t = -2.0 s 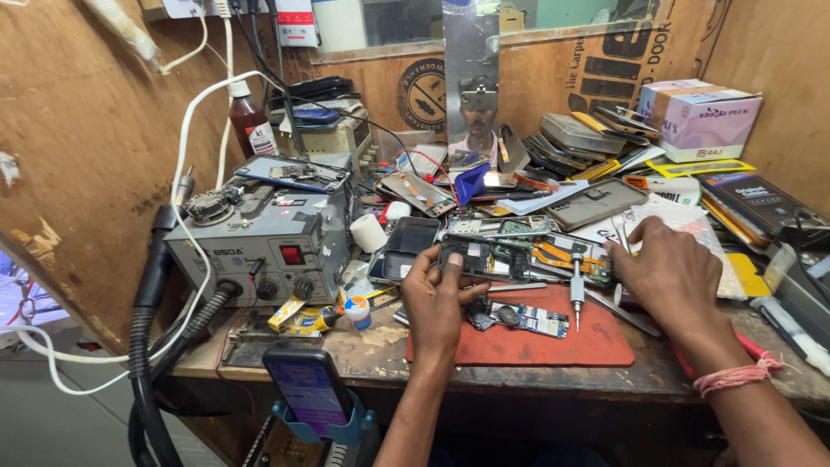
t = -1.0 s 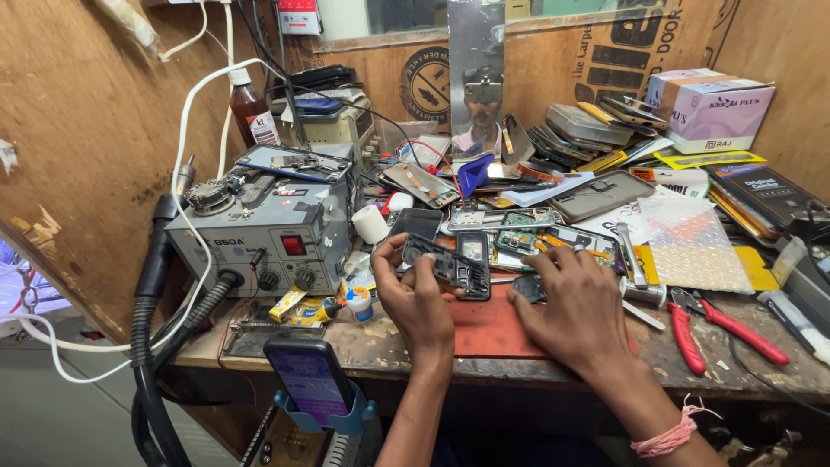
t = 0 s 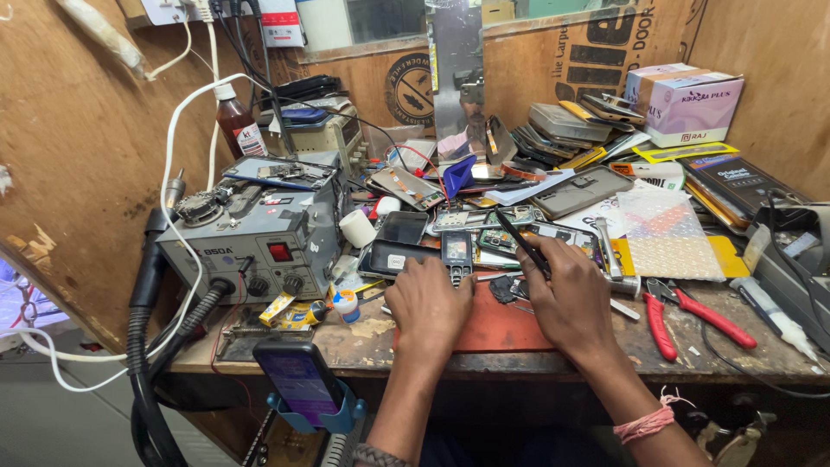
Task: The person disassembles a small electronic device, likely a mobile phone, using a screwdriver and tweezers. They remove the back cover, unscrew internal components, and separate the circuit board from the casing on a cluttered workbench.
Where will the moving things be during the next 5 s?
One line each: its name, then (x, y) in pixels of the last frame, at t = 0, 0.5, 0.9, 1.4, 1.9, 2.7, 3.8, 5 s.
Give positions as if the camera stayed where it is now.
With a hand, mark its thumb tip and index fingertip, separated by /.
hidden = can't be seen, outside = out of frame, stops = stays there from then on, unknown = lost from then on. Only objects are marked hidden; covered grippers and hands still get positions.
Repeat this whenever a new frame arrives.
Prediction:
black phone housing frame: (521, 243) (523, 245) (483, 262) (471, 268) (471, 297) (472, 315) (489, 324) (489, 324)
phone front cover with keypad: (456, 257) (443, 235) (430, 238) (427, 243) (421, 236) stops
left hand: (473, 279)/(436, 278) (446, 245)/(429, 249) (406, 258)/(416, 240) (407, 267)/(409, 246) (419, 275)/(419, 252) (454, 290)/(457, 281) (491, 280)/(467, 292) (487, 288)/(487, 279)
right hand: (520, 251)/(528, 240) (523, 258)/(534, 246) (492, 290)/(501, 255) (479, 296)/(492, 265) (483, 320)/(485, 285) (538, 274)/(530, 261) (521, 280)/(520, 267) (512, 298)/(531, 266)

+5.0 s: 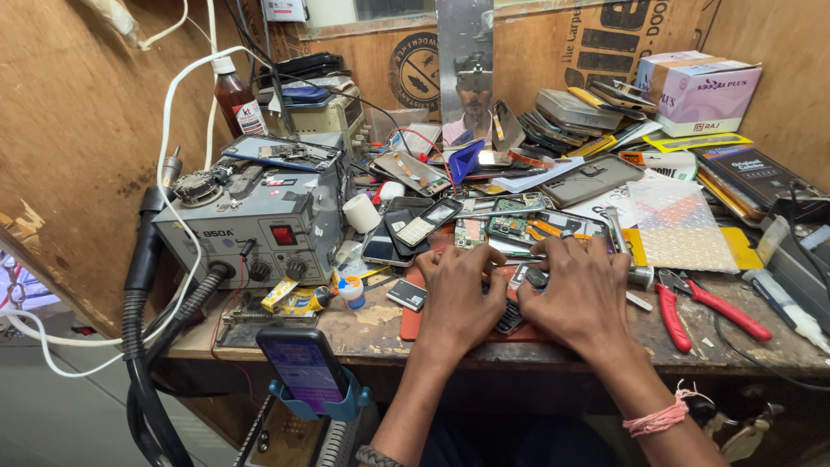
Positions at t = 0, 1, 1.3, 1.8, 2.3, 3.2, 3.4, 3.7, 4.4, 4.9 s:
phone circuit board with screen: (529, 276) (555, 250) (548, 255) (536, 257) (517, 246) (518, 250) (517, 247) (523, 254) stops
metal tweezers: (617, 233) (617, 233) (617, 233) (617, 233) (617, 233) (607, 231) (618, 199) (604, 211) (568, 241) (566, 243)
left hand: (499, 276)/(498, 267) (544, 276)/(530, 240) (540, 259)/(532, 246) (531, 250)/(521, 242) (498, 227)/(500, 237) (513, 237)/(509, 235) (517, 241)/(505, 233) (527, 248)/(508, 233) (522, 247)/(511, 239) (524, 253)/(516, 238)
right hand: (524, 288)/(544, 255) (543, 251)/(557, 233) (540, 250)/(552, 226) (538, 255)/(545, 222) (672, 221)/(674, 203) (601, 244)/(620, 251) (611, 206)/(627, 209) (595, 210)/(573, 202) (538, 234)/(539, 230) (537, 236)/(540, 235)

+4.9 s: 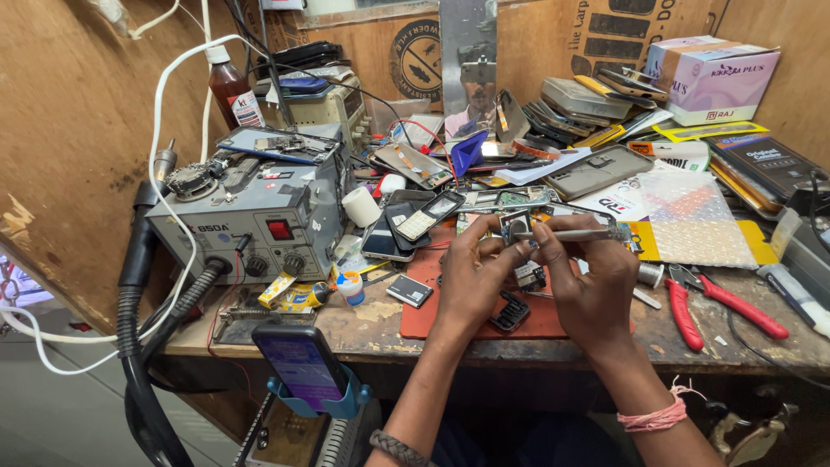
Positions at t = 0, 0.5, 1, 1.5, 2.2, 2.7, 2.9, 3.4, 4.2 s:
phone circuit board with screen: (523, 248) (521, 249) (521, 250) (515, 248) (512, 247) (494, 236) (491, 230) (496, 236) (503, 247)
metal tweezers: (571, 235) (572, 236) (578, 237) (593, 229) (567, 233) (600, 231) (603, 217) stops
small thin metal blade: (542, 294) (542, 294) (542, 294) (542, 294) (542, 294) (542, 294) (536, 292) (533, 273) (528, 239)
left hand: (526, 245)/(518, 229) (523, 243)/(515, 221) (527, 249)/(514, 221) (520, 247)/(502, 221) (516, 243)/(502, 222) (503, 230)/(500, 216) (500, 226)/(497, 201) (506, 241)/(499, 219) (518, 248)/(510, 223)
right hand: (540, 228)/(544, 227) (540, 227)/(545, 226) (544, 229)/(546, 231) (563, 215)/(562, 208) (554, 223)/(555, 201) (582, 239)/(586, 226) (544, 295)/(554, 288) (550, 251)/(560, 247) (538, 246)/(539, 239)

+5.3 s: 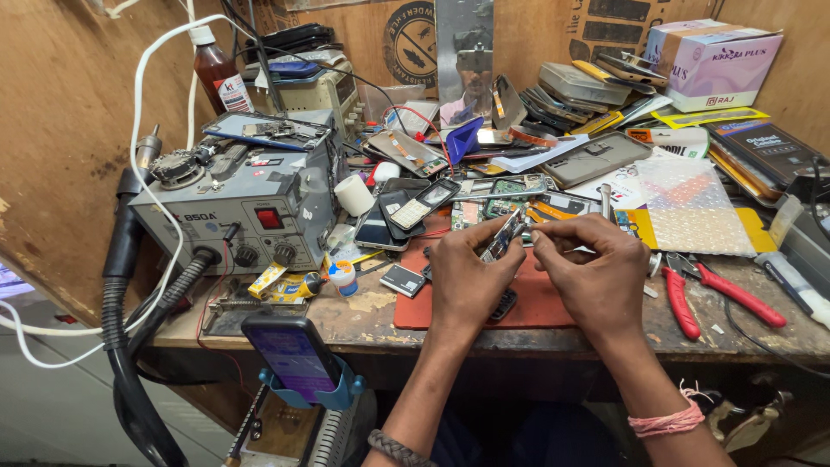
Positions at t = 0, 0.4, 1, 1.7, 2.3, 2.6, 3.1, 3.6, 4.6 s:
phone circuit board with screen: (503, 236) (505, 236) (505, 235) (505, 237) (519, 231) (517, 231) (517, 232) (519, 230) (520, 222)
right hand: (538, 237)/(538, 225) (537, 238)/(539, 225) (535, 241)/(537, 226) (535, 240)/(537, 228) (561, 224)/(557, 211) (554, 227)/(552, 213) stops

